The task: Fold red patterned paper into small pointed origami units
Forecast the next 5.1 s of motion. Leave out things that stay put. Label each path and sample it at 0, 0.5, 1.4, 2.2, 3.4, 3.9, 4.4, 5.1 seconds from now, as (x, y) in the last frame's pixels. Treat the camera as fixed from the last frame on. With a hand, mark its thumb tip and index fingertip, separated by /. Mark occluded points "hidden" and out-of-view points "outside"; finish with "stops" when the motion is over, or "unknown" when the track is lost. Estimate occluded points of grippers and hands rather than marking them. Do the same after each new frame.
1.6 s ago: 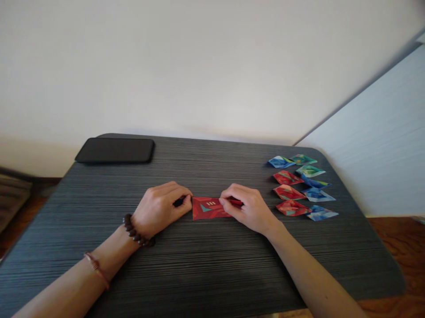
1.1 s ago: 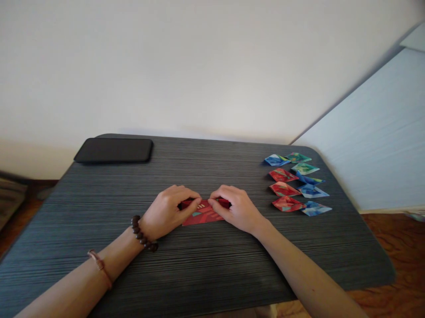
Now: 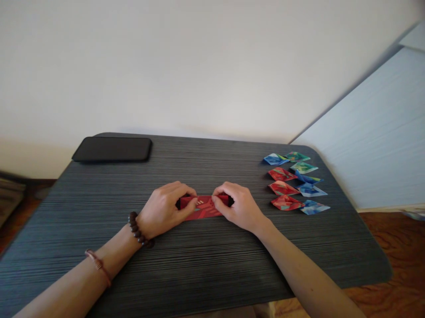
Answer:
left hand: (193, 200)/(195, 199) (193, 200)/(194, 202) (193, 197)/(196, 199) (195, 201)/(203, 193) (191, 201)/(204, 190) (192, 202)/(207, 191) (195, 201)/(207, 191) (209, 200)/(207, 192)
right hand: (216, 198)/(214, 200) (214, 202)/(212, 205) (222, 196)/(221, 200) (216, 196)/(216, 194) (220, 207)/(206, 195) (221, 208)/(207, 197) (232, 215)/(218, 204) (233, 210)/(220, 204)

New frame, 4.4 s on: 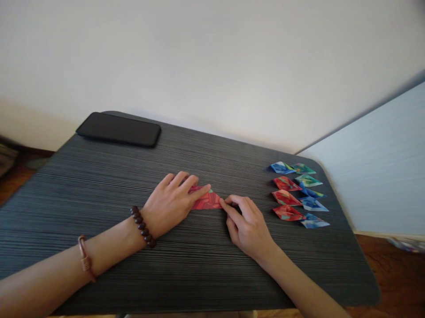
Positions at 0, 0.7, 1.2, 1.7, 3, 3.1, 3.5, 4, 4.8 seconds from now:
red patterned paper: (205, 200) (211, 200) (206, 204) (213, 204) (214, 189) stops
left hand: (197, 196)/(211, 188) (212, 198)/(211, 189) (203, 198)/(210, 191) (198, 199)/(211, 196) (205, 205)/(211, 195) (205, 204)/(211, 195) (207, 204)/(213, 199) (206, 204)/(213, 200) (204, 210)/(223, 201)
right hand: (233, 216)/(220, 203) (234, 212)/(222, 203) (235, 210)/(224, 200) (224, 210)/(220, 196) (223, 213)/(218, 207) (222, 212)/(218, 208) (222, 211)/(218, 206) (224, 210)/(217, 206) (230, 201)/(228, 199)

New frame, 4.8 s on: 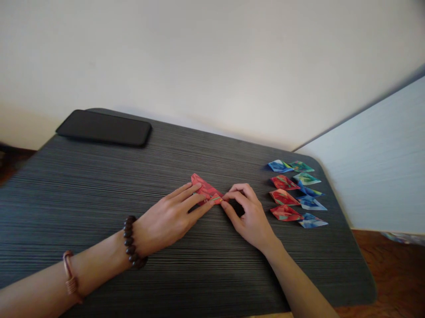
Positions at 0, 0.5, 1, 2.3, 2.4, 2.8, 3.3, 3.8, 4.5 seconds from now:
left hand: (198, 214)/(217, 203) (201, 213)/(216, 202) (199, 214)/(215, 204) (201, 215)/(213, 205) (201, 215)/(213, 206) (200, 220)/(214, 211) stops
right hand: (225, 203)/(223, 201) (222, 200)/(225, 203) (221, 200)/(224, 202) (224, 203)/(226, 196) (227, 202)/(226, 195) (231, 201)/(227, 196) (228, 201)/(226, 196) (221, 204)/(225, 193) (225, 200)/(222, 187)

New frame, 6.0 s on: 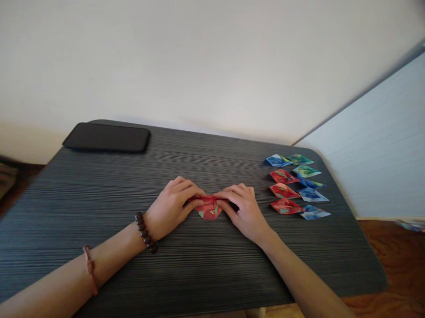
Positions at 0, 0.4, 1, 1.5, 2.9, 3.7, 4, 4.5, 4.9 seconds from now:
red patterned paper: (209, 207) (209, 207) (208, 209) (207, 209) (207, 210) (207, 210) (208, 214) stops
left hand: (201, 200)/(205, 199) (199, 208)/(203, 206) (197, 219)/(201, 213) (197, 220)/(203, 213) (202, 207)/(206, 196) (205, 213)/(207, 203) (205, 210)/(208, 206) (205, 214)/(210, 212) (207, 210)/(210, 207)
right hand: (219, 202)/(214, 197) (221, 209)/(212, 201) (224, 219)/(214, 205) (216, 205)/(217, 202) (216, 208)/(217, 205) (221, 207)/(219, 206) (220, 212)/(217, 209) (220, 216)/(214, 212) (219, 219)/(214, 216)

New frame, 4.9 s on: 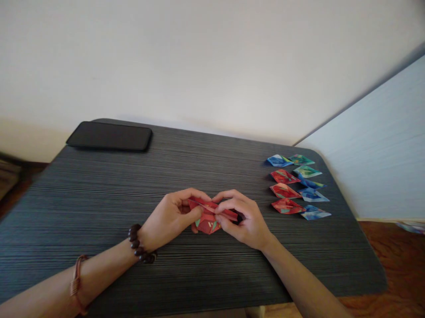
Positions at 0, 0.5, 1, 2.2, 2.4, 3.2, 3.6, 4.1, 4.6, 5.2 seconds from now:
red patterned paper: (209, 216) (210, 213) (211, 215) (208, 221) (206, 221) (209, 198) stops
left hand: (208, 208)/(212, 205) (211, 210)/(210, 191) (206, 212)/(213, 209) (195, 216)/(212, 212) (191, 218)/(213, 213) (189, 201)/(199, 199) (190, 208)/(201, 205) (190, 204)/(197, 204) (193, 203)/(196, 203) (194, 200)/(194, 199)
right hand: (220, 218)/(215, 214) (221, 216)/(218, 207) (217, 214)/(220, 215) (225, 217)/(214, 215) (227, 217)/(213, 210) (227, 209)/(220, 206) (227, 213)/(220, 211) (227, 213)/(224, 211) (228, 205)/(223, 207) (229, 206)/(216, 199)

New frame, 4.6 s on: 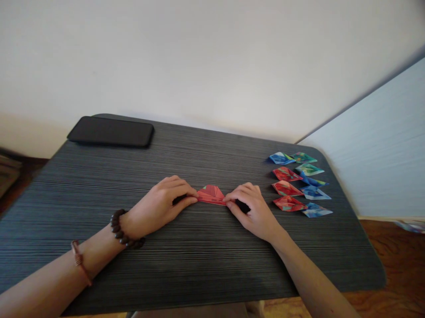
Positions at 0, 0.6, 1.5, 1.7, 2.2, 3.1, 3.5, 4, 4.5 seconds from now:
left hand: (195, 199)/(198, 199) (196, 197)/(196, 196) (196, 195)/(201, 194) (196, 195)/(201, 194) (192, 199)/(210, 202) (205, 203)/(212, 196) (204, 199)/(209, 201) (193, 192)/(201, 191) (195, 194)/(204, 187)
right hand: (230, 202)/(225, 204) (231, 203)/(218, 196) (228, 206)/(209, 202) (231, 206)/(212, 202) (236, 208)/(221, 203) (226, 202)/(222, 197) (216, 204)/(213, 203) (226, 203)/(220, 202) (229, 202)/(224, 203)

